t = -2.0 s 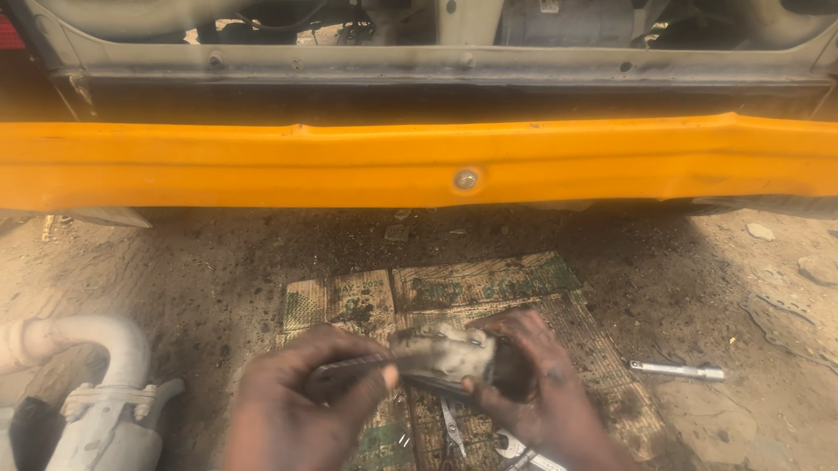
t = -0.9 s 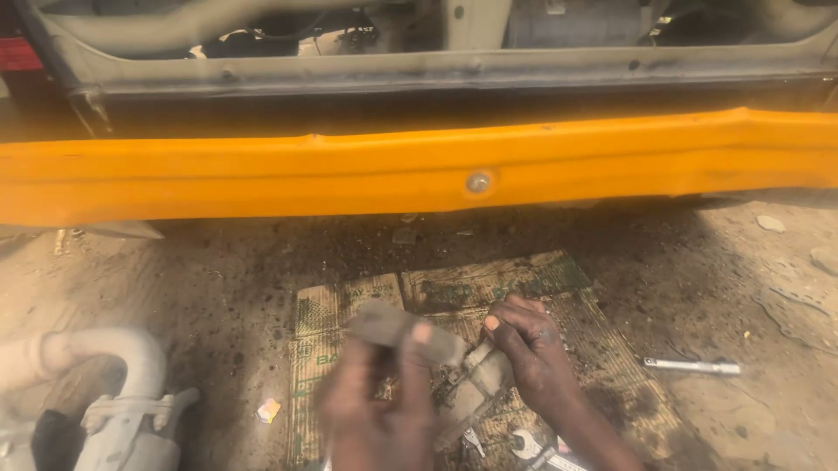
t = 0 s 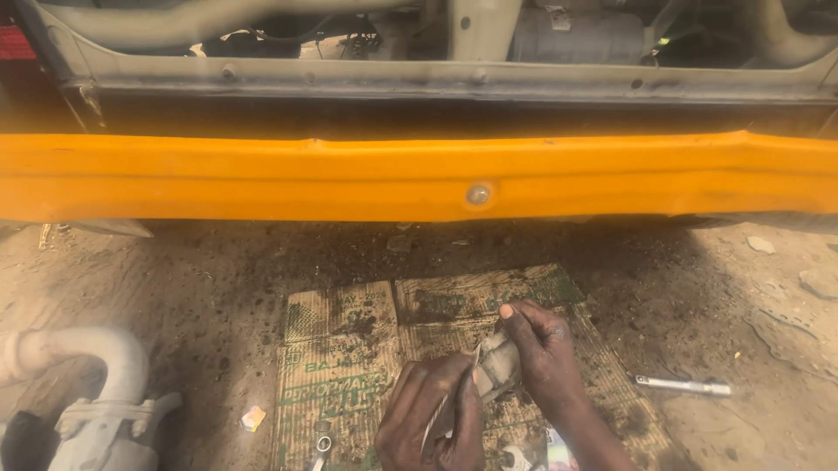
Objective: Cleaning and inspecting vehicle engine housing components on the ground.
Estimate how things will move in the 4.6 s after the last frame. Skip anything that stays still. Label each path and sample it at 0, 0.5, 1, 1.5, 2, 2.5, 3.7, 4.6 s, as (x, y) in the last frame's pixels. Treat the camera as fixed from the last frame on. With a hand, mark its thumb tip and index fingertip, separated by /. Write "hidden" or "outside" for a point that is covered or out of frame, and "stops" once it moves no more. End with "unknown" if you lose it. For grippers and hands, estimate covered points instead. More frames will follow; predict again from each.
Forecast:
flat serrated metal scraper blade: (448, 403) (447, 397) (447, 408) (428, 400) (433, 386) (452, 379) (442, 399) (489, 405)
grimy metal engine housing cover: (490, 373) (489, 361) (498, 366) (495, 371) (496, 369) (472, 380) (476, 374) (481, 359)
left hand: (461, 377)/(467, 360) (456, 364)/(465, 348) (461, 384)/(465, 369) (444, 363)/(441, 356) (450, 356)/(449, 347) (449, 380)/(441, 359) (454, 372)/(457, 362) (500, 365)/(503, 349)
right hand: (503, 314)/(507, 346) (500, 307)/(495, 336) (506, 313)/(498, 336) (514, 308)/(506, 339) (512, 313)/(503, 344) (495, 344)/(476, 359) (532, 339)/(505, 350) (533, 354)/(512, 350)

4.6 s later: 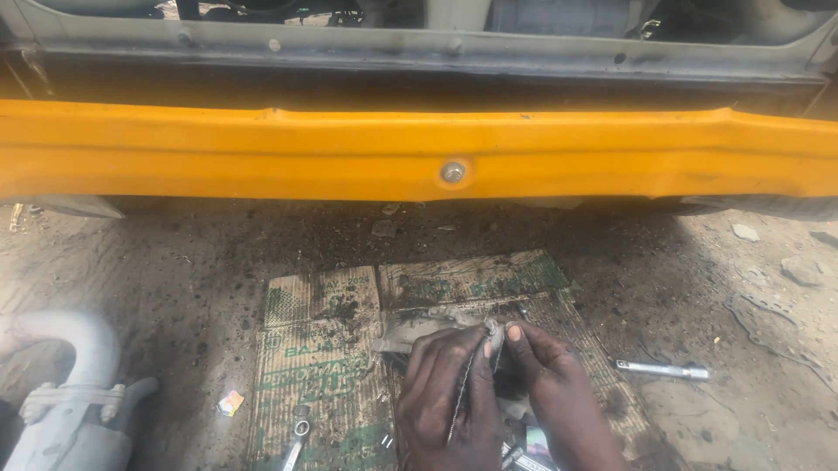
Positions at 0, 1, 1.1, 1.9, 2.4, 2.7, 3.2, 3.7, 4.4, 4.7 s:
flat serrated metal scraper blade: (462, 389) (468, 385) (471, 377) (426, 343) (422, 323) (412, 340) (386, 322) (406, 324) (407, 338) (408, 330)
grimy metal engine housing cover: (461, 343) (456, 336) (454, 334) (475, 362) (470, 366) (465, 363) (444, 359) (437, 365) (461, 367) (458, 368)
left hand: (475, 348)/(479, 332) (485, 358)/(485, 341) (481, 349)/(481, 331) (457, 327)/(455, 313) (460, 330)/(454, 323) (447, 342)/(442, 334) (425, 326)/(405, 321) (420, 335)/(412, 321) (436, 342)/(437, 339) (421, 341)/(423, 334)
right hand: (514, 338)/(494, 334) (510, 333)/(490, 330) (511, 333)/(493, 329) (493, 360)/(476, 343) (483, 363)/(467, 346) (477, 353)/(462, 336) (460, 358)/(450, 340) (447, 358)/(435, 335) (472, 346)/(463, 331) (477, 353)/(467, 339)

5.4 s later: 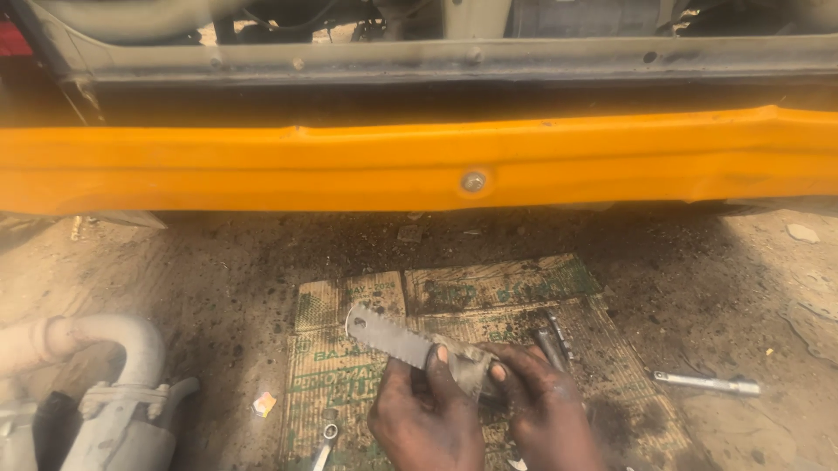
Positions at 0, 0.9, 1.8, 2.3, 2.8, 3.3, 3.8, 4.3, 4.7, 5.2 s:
flat serrated metal scraper blade: (397, 340) (369, 361) (397, 357) (381, 351) (375, 349) (425, 341) (442, 322) (431, 345) (451, 375) (382, 336)
grimy metal engine housing cover: (471, 372) (454, 373) (510, 375) (511, 381) (520, 391) (524, 385) (516, 379) (505, 394) (506, 386) (514, 390)
left hand: (431, 353)/(428, 346) (413, 362)/(421, 374) (435, 358)/(432, 355) (423, 363)/(426, 354) (411, 348)/(416, 356) (452, 364)/(451, 356) (460, 355)/(441, 349) (466, 372)/(457, 364) (455, 386)/(451, 374) (412, 364)/(411, 350)
right hand: (489, 371)/(481, 355) (491, 395)/(473, 363) (582, 394)/(567, 378) (562, 398)/(558, 396) (570, 393)/(562, 388) (562, 392)/(560, 383) (544, 390)/(547, 382) (538, 405)/(545, 407) (535, 394)/(549, 384) (557, 403)/(556, 396)

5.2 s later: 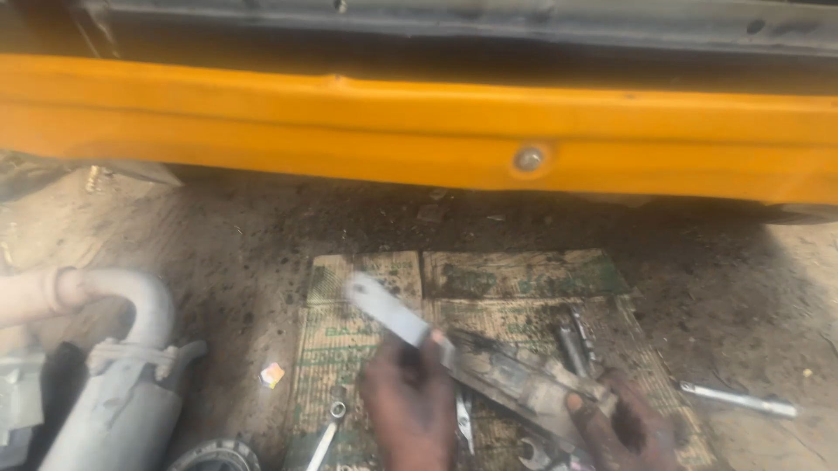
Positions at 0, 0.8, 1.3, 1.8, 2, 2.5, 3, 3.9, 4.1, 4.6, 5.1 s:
flat serrated metal scraper blade: (398, 318) (389, 310) (427, 360) (396, 342) (438, 350) (439, 365) (448, 341) (508, 355) (398, 338) (505, 390) (489, 375)
grimy metal engine housing cover: (526, 385) (530, 376) (537, 373) (539, 376) (543, 375) (544, 373) (542, 372) (534, 354) (521, 363) (527, 361) (524, 355)
left hand: (429, 351)/(428, 336) (440, 334)/(440, 324) (442, 371)/(442, 367) (438, 348)/(432, 372) (463, 347)/(464, 358) (461, 372)/(453, 378) (477, 357)/(478, 364) (475, 354)/(469, 336) (457, 353)/(455, 342) (522, 396)/(517, 381) (524, 379)/(509, 356)
right hand: (571, 403)/(570, 396) (592, 388)/(597, 372) (593, 384)/(618, 368) (599, 385)/(613, 366) (596, 381)/(619, 363) (600, 373)/(607, 359) (588, 380)/(587, 366) (586, 367)/(589, 349) (580, 374)/(600, 356) (583, 375)/(580, 359) (582, 372)/(574, 356)

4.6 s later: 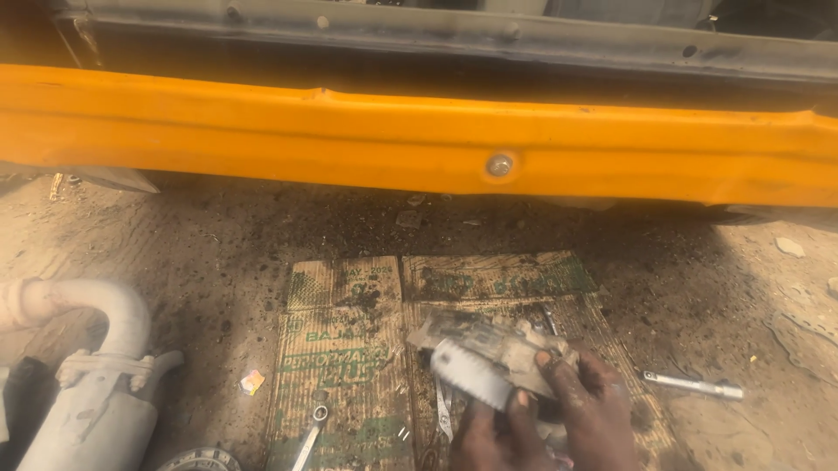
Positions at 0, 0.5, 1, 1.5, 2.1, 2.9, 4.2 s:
flat serrated metal scraper blade: (479, 379) (463, 365) (470, 356) (544, 337) (479, 328) (410, 374) (454, 388)
grimy metal engine housing cover: (500, 352) (497, 346) (490, 349) (477, 345) (480, 348) (587, 379) (537, 410)
left hand: (495, 383)/(490, 371) (495, 367)/(482, 346) (488, 373)/(485, 358) (521, 369)/(507, 349) (487, 354)/(477, 344) (450, 357)/(461, 355) (466, 392)/(468, 380)
right hand: (552, 361)/(550, 347) (550, 358)/(544, 345) (540, 363)/(535, 351) (549, 363)/(534, 354) (528, 335)/(517, 351) (682, 340)/(682, 320) (536, 388)/(555, 397)

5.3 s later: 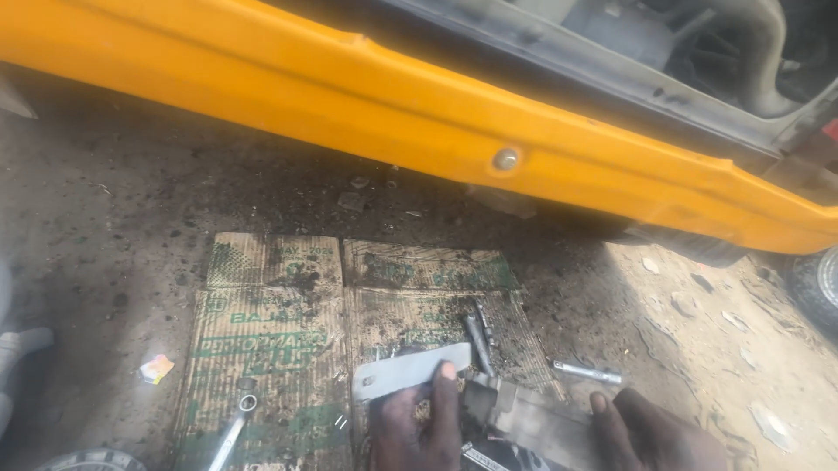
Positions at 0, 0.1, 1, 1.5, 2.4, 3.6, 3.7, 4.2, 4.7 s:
flat serrated metal scraper blade: (412, 372) (459, 384) (529, 366) (522, 362) (452, 350) (374, 347) (363, 356) (350, 355) (344, 374)
grimy metal engine housing cover: (543, 425) (563, 432) (613, 427) (607, 413) (572, 402) (456, 379) (446, 377) (442, 377) (434, 375)
left hand: (446, 380)/(452, 367) (482, 392)/(485, 381) (539, 390)/(548, 387) (529, 382)/(542, 377) (494, 376)/(500, 356) (397, 375)/(392, 362) (389, 378)/(383, 367) (378, 379)/(375, 372) (372, 383)/(368, 371)
right hand: (603, 405)/(607, 414) (604, 401)/(611, 403) (639, 376)/(641, 391) (640, 360)/(649, 395) (621, 356)/(629, 389) (474, 330)/(489, 352) (462, 327)/(478, 350) (451, 327)/(466, 352) (443, 324)/(462, 345)

